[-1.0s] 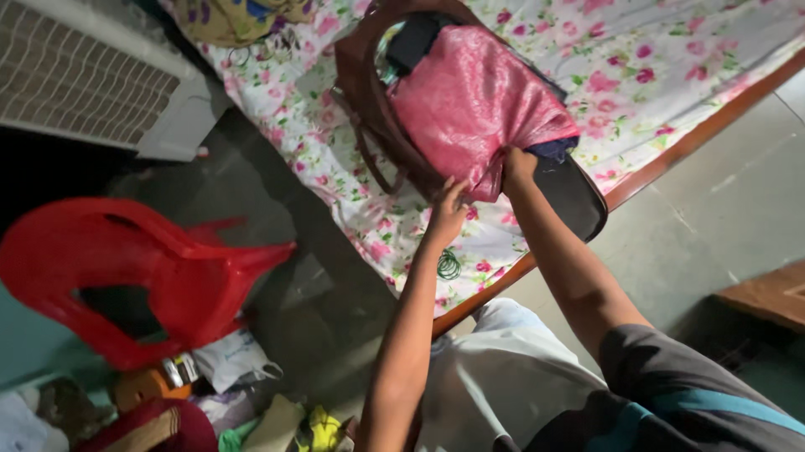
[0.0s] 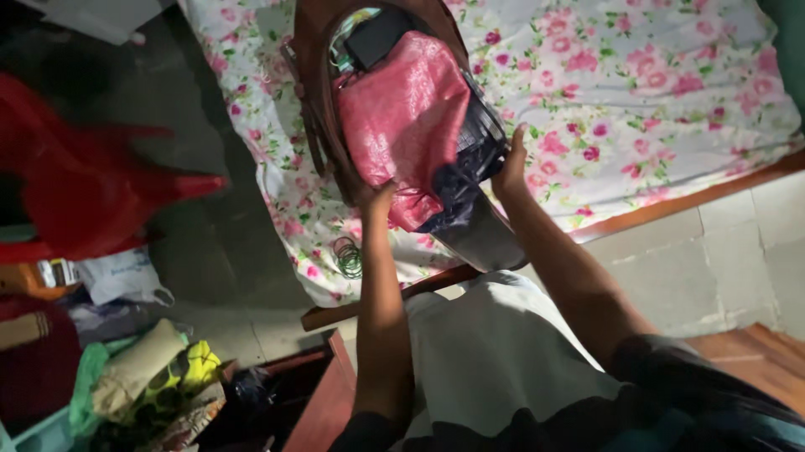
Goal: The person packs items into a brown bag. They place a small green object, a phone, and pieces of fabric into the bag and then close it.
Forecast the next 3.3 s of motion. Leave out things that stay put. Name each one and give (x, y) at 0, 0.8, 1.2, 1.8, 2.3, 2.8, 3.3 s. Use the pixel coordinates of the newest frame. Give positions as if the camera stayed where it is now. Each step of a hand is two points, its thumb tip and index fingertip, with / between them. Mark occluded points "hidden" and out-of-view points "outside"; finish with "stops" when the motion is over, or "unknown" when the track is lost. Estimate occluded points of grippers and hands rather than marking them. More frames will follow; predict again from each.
shiny pink folded fabric: (402, 126) (412, 135) (414, 143) (414, 134) (398, 127) (394, 130) (393, 122)
left hand: (391, 179)/(350, 164) (393, 176)/(385, 166) (385, 170)/(375, 165) (380, 158)/(367, 157) (372, 151)/(333, 143) (370, 165)/(348, 153) (371, 171)/(350, 150)
right hand: (515, 129)/(493, 130) (441, 137)/(469, 114) (445, 138)/(461, 90) (436, 126)/(463, 78) (430, 112)/(457, 88) (444, 119)/(450, 94) (448, 136)/(446, 110)

